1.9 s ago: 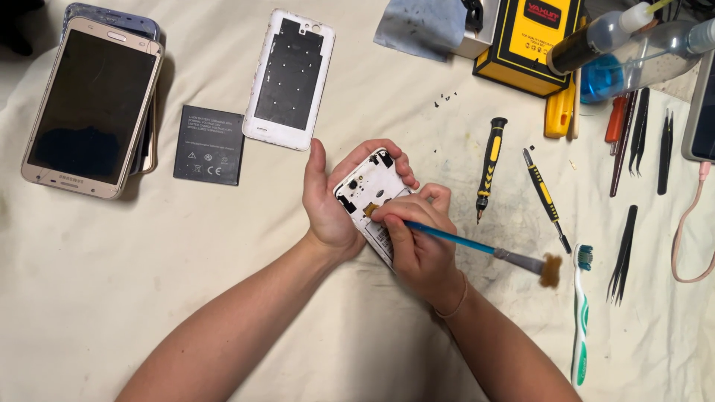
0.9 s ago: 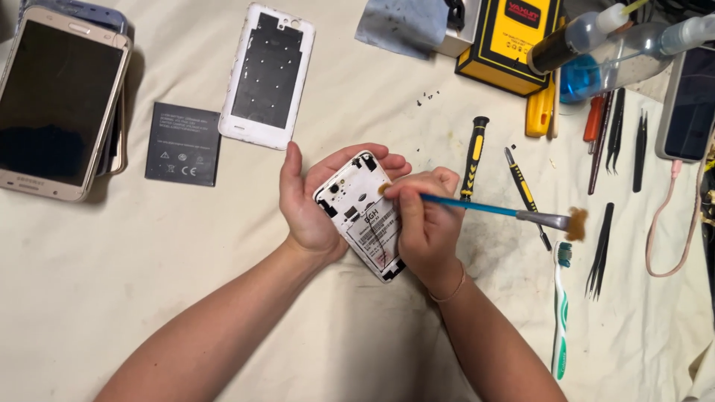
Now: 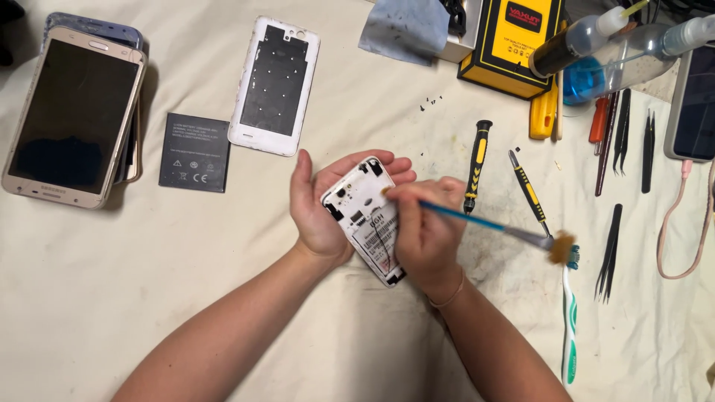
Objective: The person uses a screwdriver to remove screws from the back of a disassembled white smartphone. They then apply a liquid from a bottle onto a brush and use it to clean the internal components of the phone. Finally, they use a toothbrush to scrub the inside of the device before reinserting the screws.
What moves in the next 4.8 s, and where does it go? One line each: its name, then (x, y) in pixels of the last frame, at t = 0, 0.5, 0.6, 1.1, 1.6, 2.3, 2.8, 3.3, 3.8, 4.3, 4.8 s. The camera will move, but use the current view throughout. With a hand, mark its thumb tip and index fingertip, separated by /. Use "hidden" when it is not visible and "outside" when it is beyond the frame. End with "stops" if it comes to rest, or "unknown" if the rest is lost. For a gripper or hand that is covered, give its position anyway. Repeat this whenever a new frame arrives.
white smartphone with exposed back: (372, 221) (374, 228) (373, 228) (372, 232) (371, 228) (364, 209) (349, 227) (346, 224) (345, 221) (330, 205) (369, 170)
blue double-ended brush: (474, 220) (459, 218) (447, 223) (459, 207) (434, 238) (475, 221) (449, 232) (435, 258) (421, 303) (439, 290) (411, 233)
left hand: (297, 153)/(391, 154) (308, 157)/(395, 154) (309, 154)/(399, 151) (313, 152)/(406, 154) (296, 148)/(398, 156) (319, 143)/(370, 131) (352, 134)/(385, 157) (352, 136)/(382, 156) (352, 143)/(373, 162) (274, 120)/(349, 123) (297, 153)/(409, 149)
right hand: (401, 190)/(385, 198) (393, 172)/(376, 171) (380, 180)/(367, 181) (382, 178)/(369, 186) (362, 204)/(346, 203) (420, 194)/(396, 175) (358, 211)/(348, 206) (342, 245)/(335, 248) (337, 283)/(330, 290) (401, 250)/(407, 226) (381, 201)/(415, 177)

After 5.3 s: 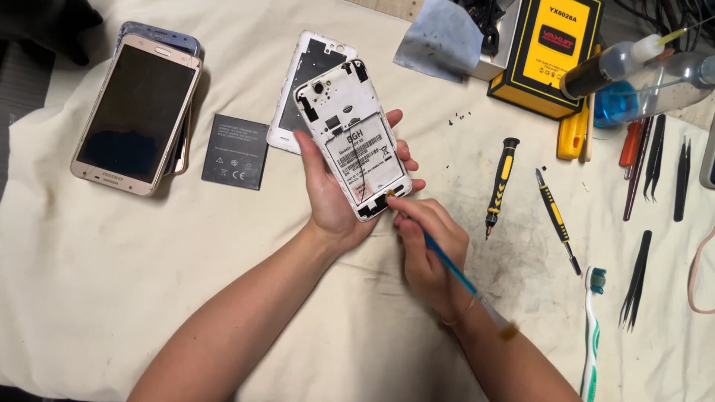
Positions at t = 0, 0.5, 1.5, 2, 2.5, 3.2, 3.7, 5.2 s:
white smartphone with exposed back: (353, 140) (352, 141) (359, 146) (361, 142) (364, 144) (371, 149) (377, 149) (395, 199)
blue double-ended brush: (449, 264) (447, 260) (491, 233) (497, 240) (501, 243) (508, 232) (508, 242) (481, 242)
left hand: (293, 136)/(399, 116) (303, 134)/(398, 122) (310, 129)/(398, 129) (314, 128)/(409, 132) (318, 130)/(414, 135) (323, 127)/(412, 134) (332, 132)/(420, 142) (348, 161)/(421, 137)
right hand: (410, 214)/(391, 201) (395, 217)/(370, 216) (434, 190)/(422, 185) (430, 203)/(421, 197) (431, 204)/(423, 203) (440, 192)/(435, 191) (436, 196)/(429, 195) (441, 203)/(436, 194)

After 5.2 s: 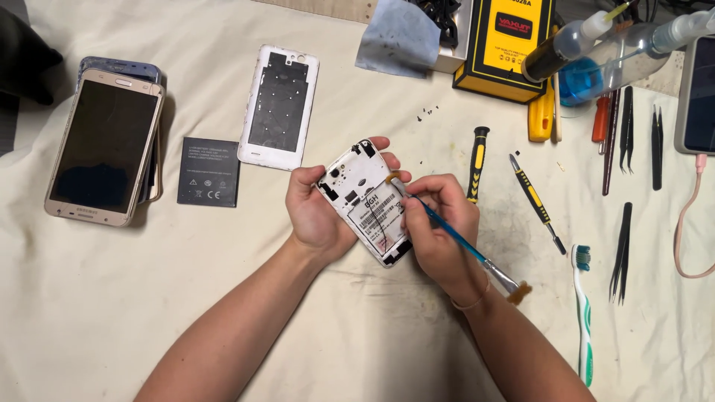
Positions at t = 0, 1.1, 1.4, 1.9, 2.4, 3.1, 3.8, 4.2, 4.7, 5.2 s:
white smartphone with exposed back: (366, 202) (358, 198) (358, 196) (361, 195) (365, 200) (404, 211) (392, 204) (380, 184) (372, 163) (367, 147)
blue double-ended brush: (455, 234) (456, 243) (468, 237) (430, 265) (434, 244) (496, 290) stops
green and white toothbrush: (584, 316) (584, 316) (584, 316) (584, 316) (584, 316) (584, 316) (403, 271) (375, 244) (385, 229) (395, 232)
left hand: (314, 170)/(385, 138) (308, 165)/(364, 137) (304, 166)/(359, 136) (314, 169)/(368, 135) (317, 169)/(373, 138) (356, 184)/(373, 162) (296, 165)/(385, 157) (299, 158)/(354, 128) (298, 160)/(342, 133) (306, 153)/(350, 137)
right hand: (413, 201)/(408, 192) (411, 207)/(398, 214) (421, 216)/(410, 227) (382, 230)/(370, 239) (399, 201)/(390, 196) (528, 291)/(539, 291) (395, 266)/(374, 230) (362, 238)/(337, 203) (371, 226)/(346, 188) (385, 224)/(362, 189)

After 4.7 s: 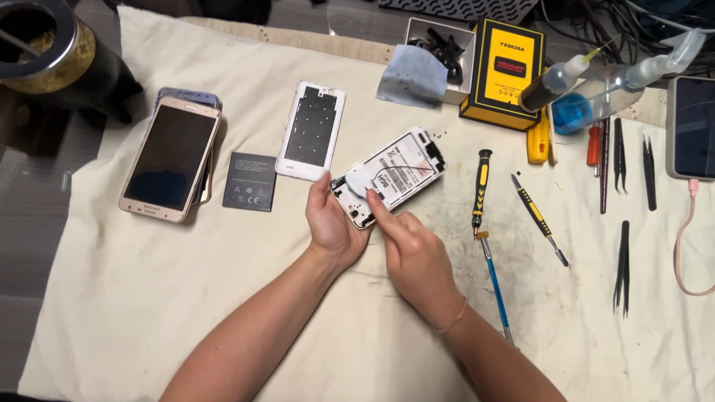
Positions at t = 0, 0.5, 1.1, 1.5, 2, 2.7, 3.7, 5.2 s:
white smartphone with exposed back: (389, 178) (384, 163) (384, 162) (392, 171) (396, 176) (413, 192) (391, 173) (392, 168)
green and white toothbrush: (399, 232) (407, 236) (433, 235) (463, 215) (481, 206) (497, 201) (479, 210) (408, 250)
left hand: (326, 173)/(363, 152) (333, 166)/(370, 155) (331, 161)/(370, 154) (340, 165)/(380, 160) (348, 171)/(381, 159) (368, 190)/(403, 173) (344, 170)/(372, 156) (345, 170)/(363, 158)
right hand: (387, 230)/(366, 196) (399, 228)/(380, 196) (427, 227)/(402, 200) (455, 208)/(443, 177) (470, 197)/(463, 163) (485, 196)/(488, 161) (470, 203)/(462, 169) (397, 250)/(373, 221)

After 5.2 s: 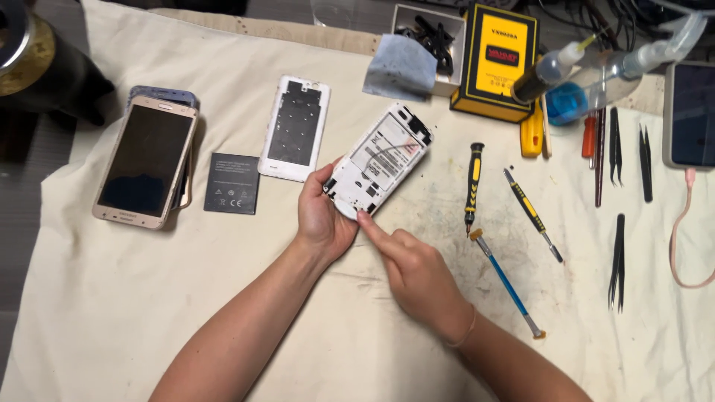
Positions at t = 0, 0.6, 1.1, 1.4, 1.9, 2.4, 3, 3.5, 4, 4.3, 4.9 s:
white smartphone with exposed back: (379, 162) (389, 168) (400, 178) (383, 169) (398, 182) (376, 156) (377, 159) (378, 175) (396, 190) (407, 245) (404, 229)
green and white toothbrush: (395, 248) (407, 226) (448, 201) (466, 198) (461, 196) (396, 253) (393, 243) (425, 234) (574, 269) (572, 275) (572, 275)
left hand: (330, 166)/(348, 153) (346, 173)/(373, 138) (358, 168)/(386, 152) (339, 162)/(364, 142) (360, 172)/(384, 153) (325, 158)/(348, 135) (329, 161)/(357, 138) (316, 167)/(356, 143) (381, 212)/(372, 174) (377, 196)/(376, 193) (376, 216)/(389, 163)
right hand: (384, 248)/(359, 218) (398, 222)/(376, 189) (446, 194)/(437, 158) (458, 191)/(450, 155) (455, 189)/(448, 152) (388, 251)/(356, 224) (391, 238)/(356, 210) (424, 236)/(402, 196) (575, 289)/(606, 263) (499, 276)/(500, 267) (458, 193)/(480, 228)

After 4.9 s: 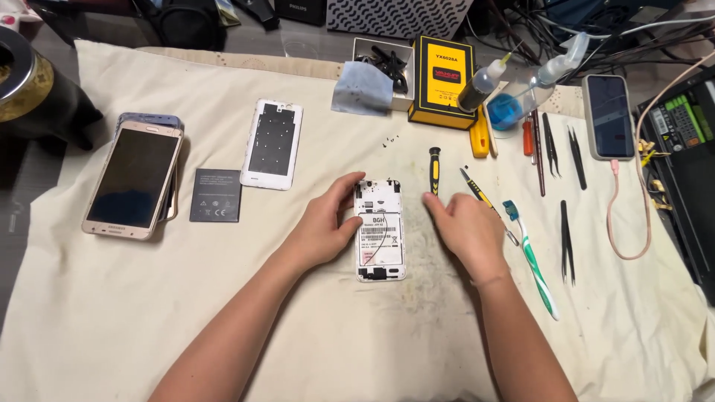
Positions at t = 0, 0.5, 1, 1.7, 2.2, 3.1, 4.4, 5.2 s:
black and yellow screwdriver: (435, 183) (444, 165) (455, 162) (447, 176) (453, 162) (444, 165) (419, 176) (421, 178)
left hand: (354, 221)/(361, 173) (358, 215)/(357, 178) (358, 215)/(355, 178) (358, 211)/(356, 181) (363, 213)/(359, 181) (368, 208)/(364, 175) (367, 206)/(371, 199) (367, 206)/(371, 200)
right hand: (424, 196)/(447, 226) (437, 175)/(438, 191) (432, 177)/(429, 173) (421, 185)/(419, 184) (422, 165)/(417, 162) (412, 172)/(401, 176) (389, 185)/(378, 190) (388, 187)/(380, 191)

